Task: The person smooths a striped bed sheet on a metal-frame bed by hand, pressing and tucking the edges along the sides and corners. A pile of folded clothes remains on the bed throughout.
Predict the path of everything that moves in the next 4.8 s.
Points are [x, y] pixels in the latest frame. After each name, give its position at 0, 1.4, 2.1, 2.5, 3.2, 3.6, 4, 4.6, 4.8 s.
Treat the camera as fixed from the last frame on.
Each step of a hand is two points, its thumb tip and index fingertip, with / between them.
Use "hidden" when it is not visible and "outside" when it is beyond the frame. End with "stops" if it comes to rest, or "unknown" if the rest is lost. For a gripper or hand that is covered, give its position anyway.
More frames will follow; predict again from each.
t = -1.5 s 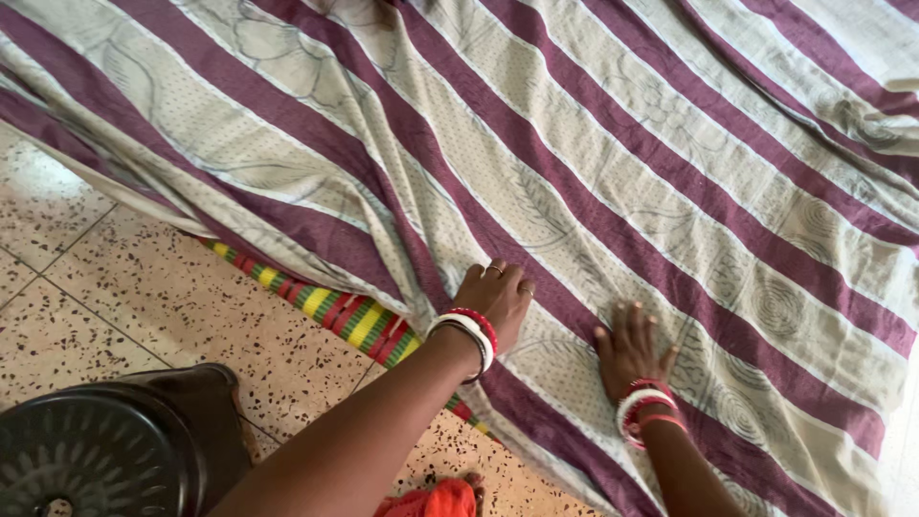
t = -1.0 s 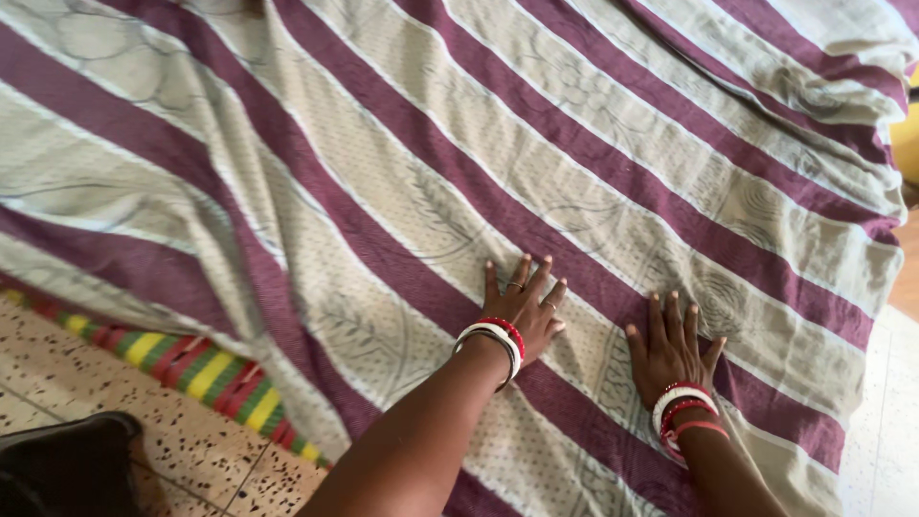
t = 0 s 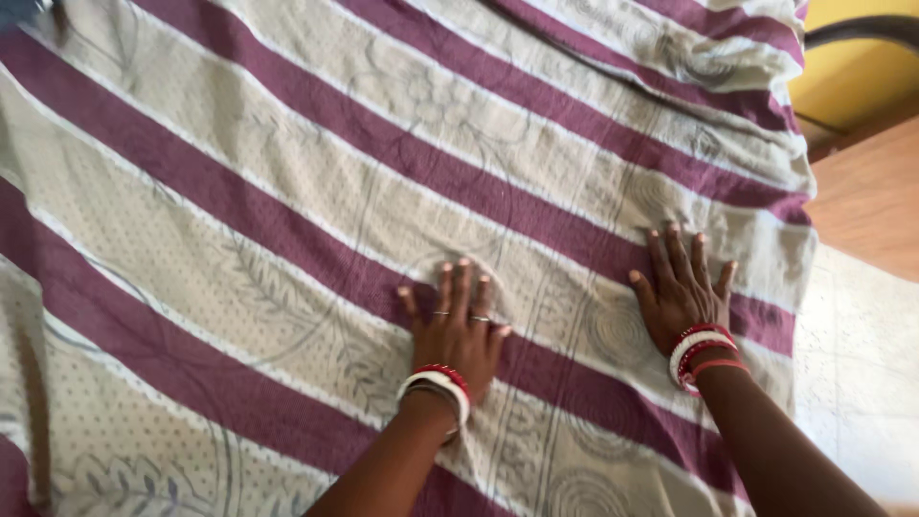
maroon and beige striped bed sheet: [402, 244] [517, 148] [534, 75] [531, 34] [530, 47] [533, 52] [535, 47] [528, 56] [534, 49]
left hand: [507, 320]/[485, 268] [685, 113]/[671, 74] [691, 99]/[665, 52] [688, 94]/[663, 47] [686, 104]/[663, 54] [687, 101]/[668, 49] [686, 104]/[665, 53] stops
right hand: [636, 272]/[657, 227] [701, 138]/[729, 101] [710, 82]/[736, 47] [748, 41]/[781, 14] [776, 75]/[793, 43] [785, 133]/[809, 101] [797, 109]/[801, 123] [795, 133]/[796, 136] [789, 93]/[788, 120]

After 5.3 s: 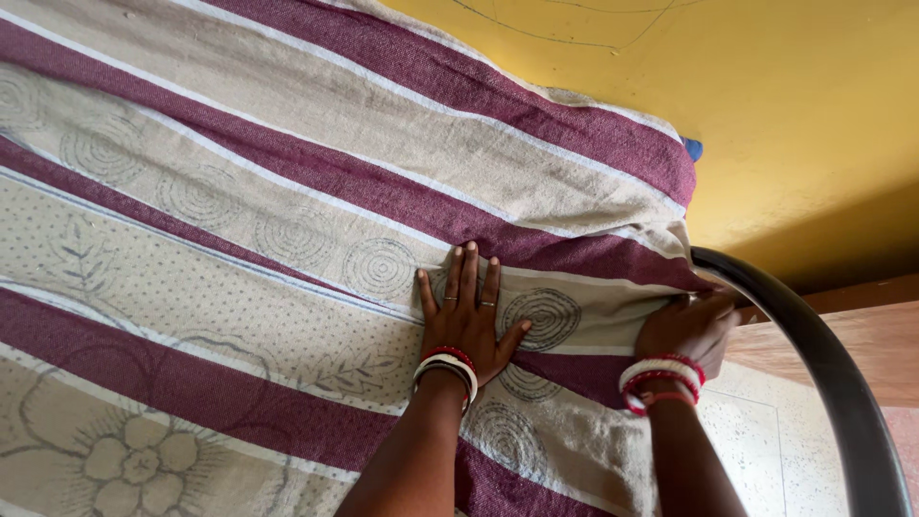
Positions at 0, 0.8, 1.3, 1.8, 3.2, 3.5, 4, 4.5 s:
maroon and beige striped bed sheet: [316, 266] [308, 260] [320, 229] [324, 223] [316, 176] [312, 180] [312, 187] [313, 188]
left hand: [526, 322]/[490, 256] [527, 316]/[492, 252] [525, 231]/[524, 184] [498, 131]/[476, 140] [506, 201]/[477, 153] [507, 198]/[477, 149] stops
right hand: [687, 294]/[706, 299] [558, 239]/[604, 198] [559, 232]/[606, 194] [559, 230]/[606, 193] [642, 189]/[690, 176] [669, 170]/[679, 175] [668, 161]/[708, 134] [663, 149]/[656, 159]

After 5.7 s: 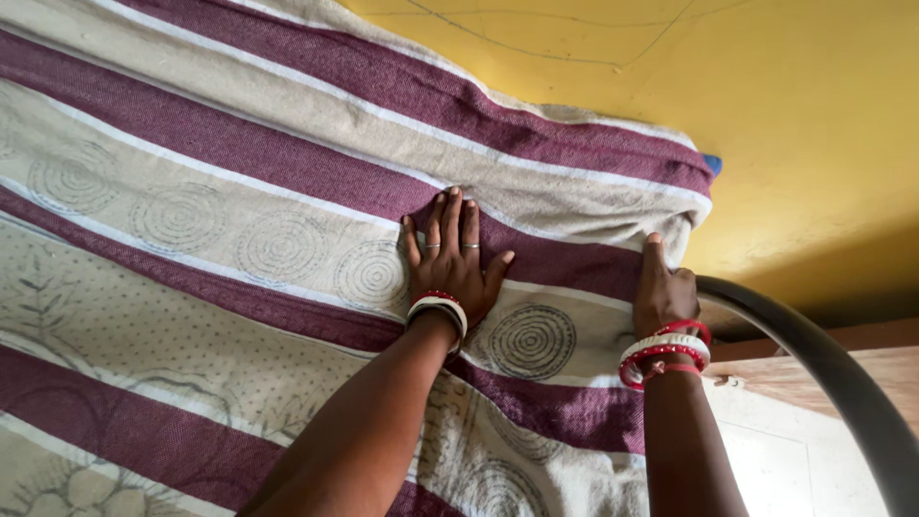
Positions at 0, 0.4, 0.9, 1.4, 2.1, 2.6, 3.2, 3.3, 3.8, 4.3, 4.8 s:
maroon and beige striped bed sheet: [309, 258] [320, 269] [322, 263] [337, 284] [324, 315] [321, 303] [323, 306] [315, 306] [310, 313] [321, 316] [319, 313]
left hand: [506, 251]/[466, 199] [507, 254]/[467, 200] [509, 249]/[469, 196] [511, 246]/[469, 195] [540, 397]/[503, 337] [534, 404]/[496, 342] [533, 408]/[495, 345] [533, 405]/[494, 343] [533, 406]/[495, 342] stops
right hand: [646, 242]/[661, 261] [657, 240]/[670, 273] [614, 337]/[680, 320] [605, 332]/[677, 314] [611, 332]/[684, 318] [696, 378]/[677, 381] [687, 401]/[701, 401] [686, 403]/[702, 399] [610, 364]/[663, 371] [632, 357]/[674, 369] [633, 336]/[687, 339]

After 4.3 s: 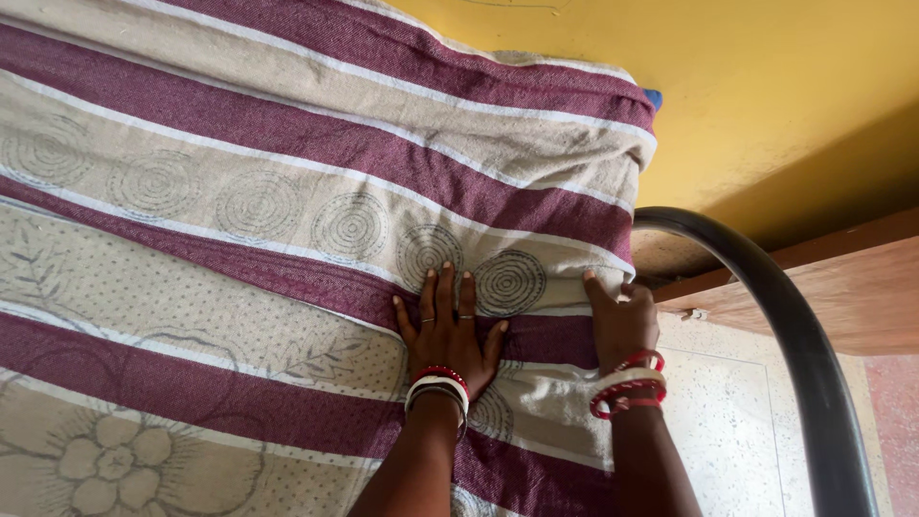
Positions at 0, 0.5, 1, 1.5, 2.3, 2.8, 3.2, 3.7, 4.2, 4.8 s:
maroon and beige striped bed sheet: [302, 258] [300, 256] [302, 257] [306, 258] [309, 258] [301, 269] [307, 288] [292, 366] [276, 389] [274, 415]
left hand: [502, 322]/[465, 270] [504, 319]/[469, 269] [505, 321]/[469, 271] [503, 320]/[467, 269] [504, 315]/[468, 265] [504, 321]/[466, 265] [505, 320]/[461, 268] [497, 369]/[469, 309] [462, 464]/[431, 407] [463, 466]/[430, 409]
right hand: [585, 279]/[623, 289] [585, 259]/[632, 261] [584, 252]/[605, 265] [597, 244]/[632, 235] [617, 340]/[635, 349] [535, 418]/[582, 373] [521, 413]/[573, 372] [529, 408]/[584, 367] [537, 395]/[597, 356] [558, 413]/[592, 370]

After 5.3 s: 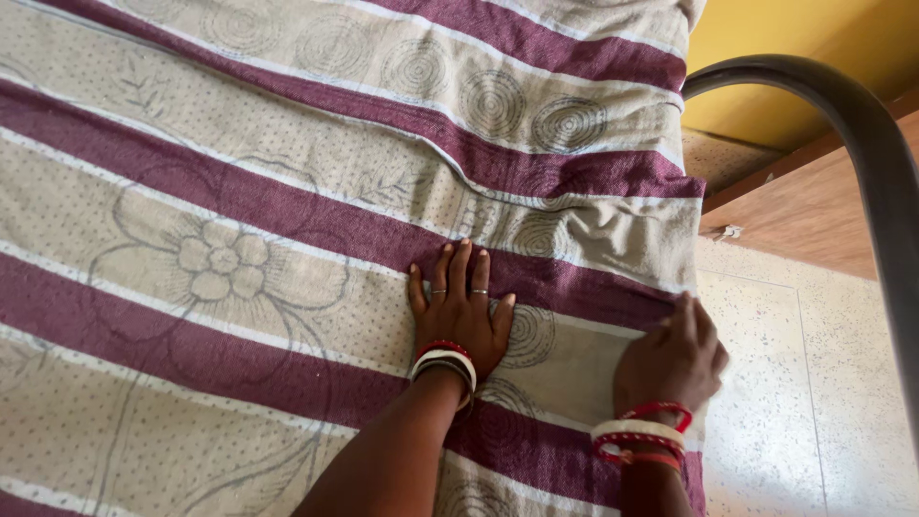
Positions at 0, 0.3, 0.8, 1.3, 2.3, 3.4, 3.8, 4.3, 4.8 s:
maroon and beige striped bed sheet: [345, 244] [349, 238] [357, 236] [364, 243] [364, 275] [286, 357] [290, 360] [298, 339] [292, 357]
left hand: [506, 295]/[478, 251] [507, 293]/[480, 249] [509, 292]/[481, 248] [512, 291]/[485, 245] [517, 291]/[490, 242] [399, 449]/[351, 390] [409, 447]/[353, 388] [408, 431]/[357, 376] [408, 440]/[356, 379]
right hand: [672, 319]/[683, 295] [703, 340]/[716, 326] [701, 336]/[732, 330] [657, 323]/[717, 329] [531, 357]/[576, 323] [438, 412]/[494, 371] [497, 452]/[551, 399] [467, 416]/[530, 379] [422, 453]/[454, 397]

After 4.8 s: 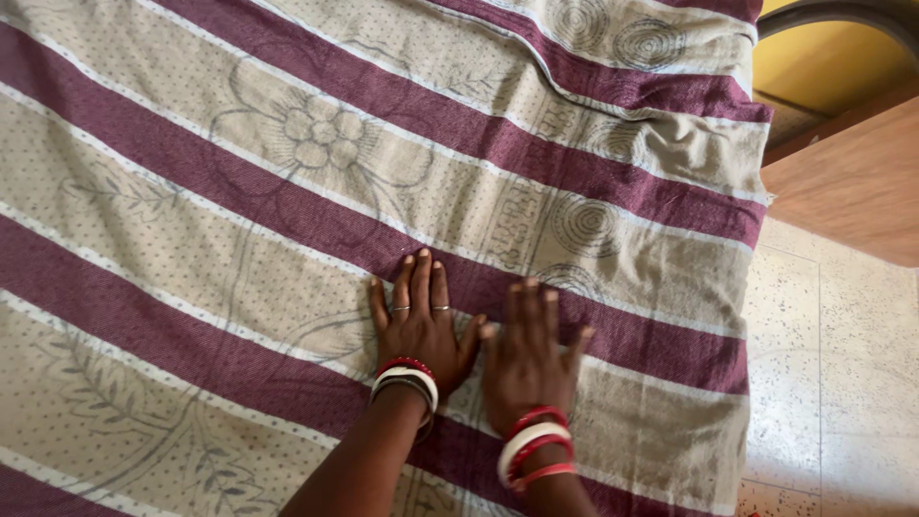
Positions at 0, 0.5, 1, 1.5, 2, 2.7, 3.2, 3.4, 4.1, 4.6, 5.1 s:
maroon and beige striped bed sheet: [381, 237] [293, 290] [205, 315] [148, 313] [77, 338] [161, 347] [135, 315] [126, 313] [65, 316] [12, 317] outside
left hand: [475, 320]/[431, 265] [422, 367]/[420, 305] [138, 455]/[142, 377] [0, 460]/[12, 389] outside [26, 415]/outside [20, 413]/outside [25, 408]/outside [6, 402]/outside outside outside
right hand: [488, 329]/[519, 287] [484, 357]/[543, 325] [215, 442]/[288, 387] [208, 424]/[259, 367] outside/[17, 413] [216, 433]/[259, 365] [214, 429]/[251, 361] [212, 427]/[254, 360] [40, 418]/[118, 357] [112, 424]/[202, 381] outside

